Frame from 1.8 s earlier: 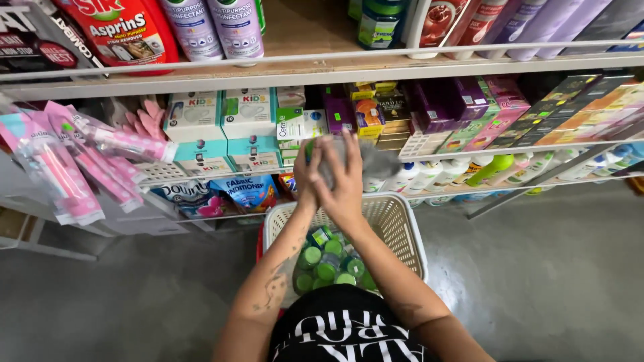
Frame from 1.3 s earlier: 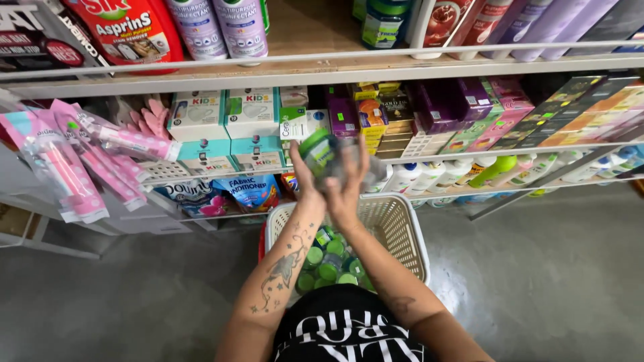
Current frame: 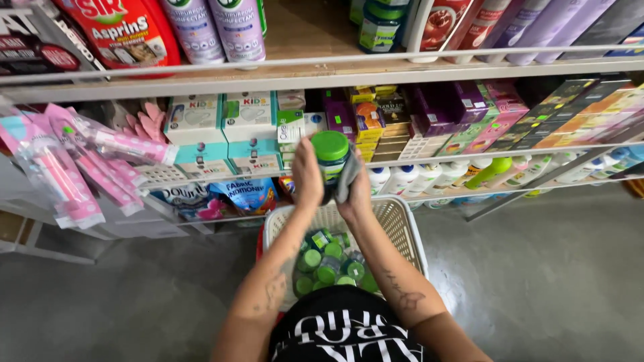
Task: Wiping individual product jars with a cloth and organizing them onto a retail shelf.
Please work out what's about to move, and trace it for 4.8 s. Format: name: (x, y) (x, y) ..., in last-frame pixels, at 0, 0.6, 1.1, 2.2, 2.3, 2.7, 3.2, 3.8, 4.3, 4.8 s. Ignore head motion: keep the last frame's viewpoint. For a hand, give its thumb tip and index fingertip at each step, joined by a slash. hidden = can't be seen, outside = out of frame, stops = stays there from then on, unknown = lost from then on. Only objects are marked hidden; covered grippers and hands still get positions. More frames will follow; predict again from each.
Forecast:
grey cloth: (348, 176) (367, 150) (363, 155) (339, 168) (343, 170) (364, 53) (325, 54) (326, 51) (317, 54) (346, 168)
blue jar with green lid: (330, 161) (323, 176) (320, 169) (327, 151) (322, 147) (333, 22) (285, 14) outside (258, 12) (258, 12)
left hand: (301, 142)/(314, 139) (313, 146)/(324, 155) (301, 142)/(322, 145) (308, 136)/(317, 142) (305, 132)/(311, 133) (341, 58)/(299, 6) (286, 36)/(264, 0) (286, 33)/(269, 12) (285, 40)/(268, 33) (276, 189)/(269, 181)
right hand: (360, 155)/(342, 149) (324, 155)/(324, 139) (321, 164)/(325, 139) (355, 152)/(350, 138) (342, 159)/(353, 125) (326, 66)/(368, 5) (302, 38)/outside (315, 36)/(317, 22) (314, 49)/(317, 33) (353, 162)/(359, 149)

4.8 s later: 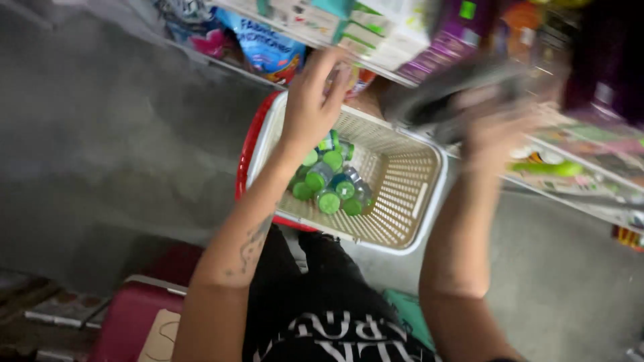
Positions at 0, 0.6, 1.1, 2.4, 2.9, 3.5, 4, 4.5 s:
grey cloth: (453, 96) (313, 122) (309, 121) (401, 65) (391, 99) (417, 132) (442, 147) (393, 145)
blue jar with green lid: hidden hidden hidden (324, 93) (349, 65) (448, 72) (428, 48) (451, 91)
left hand: (350, 77)/(347, 58) (297, 131)/(289, 121) (307, 146)/(289, 130) (323, 58)/(332, 36) outside/(361, 13) (433, 28)/(449, 8) outside (395, 21)/(469, 0)
right hand: (472, 97)/(490, 80) (301, 122)/(324, 115) (297, 128)/(323, 117) (353, 54)/(360, 2) (435, 64)/(439, 7) (493, 112)/(476, 63) (491, 137)/(547, 60) (454, 130)/(425, 93)

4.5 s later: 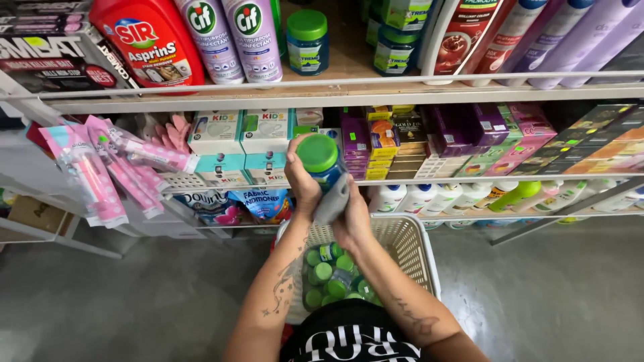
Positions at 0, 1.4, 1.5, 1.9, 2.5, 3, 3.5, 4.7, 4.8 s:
grey cloth: (334, 199) (341, 185) (352, 186) (350, 177) (357, 174) (347, 150) (338, 182) (338, 178) (326, 198)
blue jar with green lid: (321, 161) (326, 170) (323, 168) (330, 179) (322, 155) (336, 169) (321, 161) (321, 162) (311, 159)
left hand: (285, 151)/(311, 136) (325, 163)/(321, 149) (289, 151)/(316, 147) (304, 157)/(324, 154) (330, 161)/(308, 135) (357, 191)/(331, 151) (290, 151)/(304, 141) (282, 147)/(306, 143) (271, 148)/(303, 140)
right hand: (353, 178)/(336, 171) (344, 157)/(341, 133) (355, 156)/(328, 141) (354, 155)/(348, 168) (356, 176)/(359, 159) (352, 145)/(339, 148) (344, 149)/(332, 136) (339, 135)/(326, 119) (334, 166)/(332, 137)

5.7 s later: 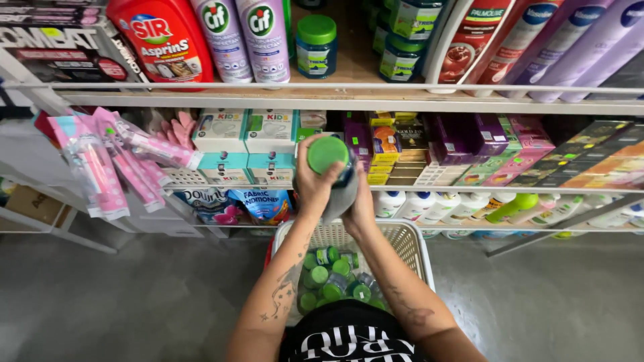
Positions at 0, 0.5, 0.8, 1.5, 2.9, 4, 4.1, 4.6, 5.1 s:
grey cloth: (341, 199) (356, 145) (353, 85) (349, 73) (349, 80) (337, 59) (335, 59) (336, 57) (336, 53)
blue jar with green lid: (316, 48) (316, 48) (316, 48) (316, 48) (320, 39) (324, 8) (322, 10) (320, 6) outside
blue jar with green lid: (330, 163) (361, 74) outside outside outside outside outside outside outside
left hand: (348, 169)/(325, 139) (321, 68)/(315, 36) (325, 30)/outside (322, 28)/outside (320, 43)/(294, 13) outside/(314, 7) outside/(310, 5) (327, 9)/(330, 11) outside/(307, 4)
right hand: (366, 169)/(342, 163) (342, 115)/(372, 67) (335, 29)/outside (333, 30)/(342, 3) (329, 40)/(355, 18) (328, 13)/(339, 3) stops

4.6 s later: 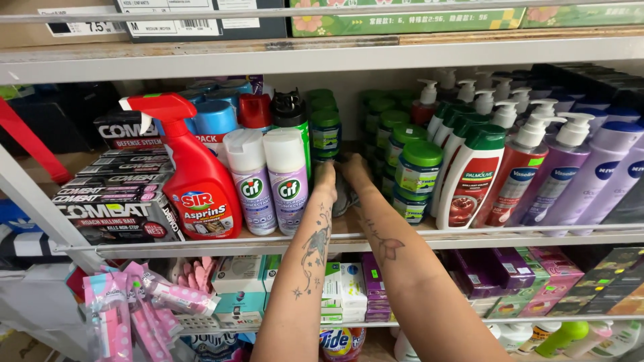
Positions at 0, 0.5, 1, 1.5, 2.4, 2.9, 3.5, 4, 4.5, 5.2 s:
grey cloth: (342, 196) (341, 193) (341, 196) (342, 205) outside outside outside outside (339, 347) outside
blue jar with green lid: hidden hidden hidden hidden hidden hidden hidden outside outside (303, 324)
left hand: (332, 160)/(335, 160) (312, 151)/(316, 158) (311, 153)/(310, 159) (327, 152)/(334, 161) outside outside outside outside outside/(302, 360) (280, 337)/(286, 312)
right hand: (333, 163)/(342, 154) (333, 165)/(342, 155) (339, 167)/(343, 160) (335, 164)/(345, 165) outside outside outside outside (337, 360)/(350, 318) outside

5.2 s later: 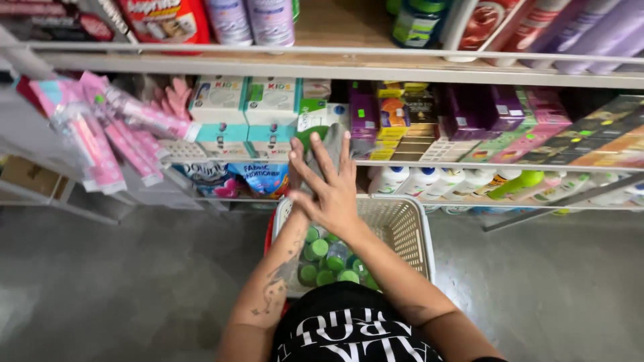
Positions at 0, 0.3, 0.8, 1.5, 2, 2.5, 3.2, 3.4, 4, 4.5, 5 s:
grey cloth: (330, 149) (348, 148) (352, 146) (343, 148) (351, 171) (322, 143) (363, 144) (321, 149) (355, 153) (369, 144) (362, 159)
blue jar with green lid: (313, 144) (327, 157) (319, 170) (330, 169) (329, 152) (327, 166) (340, 162) (329, 177) (334, 153) (341, 147) (336, 143)
left hand: (296, 150)/(298, 137) (302, 144)/(318, 140) (309, 144)/(329, 147) (308, 143)/(323, 151) (314, 142)/(327, 140) (315, 153)/(320, 143) (325, 162)/(320, 143) (321, 158)/(319, 152) (314, 144)/(325, 135) (339, 148)/(325, 125) (329, 134)/(322, 120)
right hand: (296, 193)/(299, 152) (355, 152)/(347, 132) (328, 172)/(336, 142) (340, 139)/(336, 133) (355, 132)/(350, 115) (326, 151)/(327, 128) (377, 130)/(362, 143) (321, 157)/(320, 141) (370, 137)/(351, 129) (377, 124)/(364, 116) (380, 148)/(371, 121)

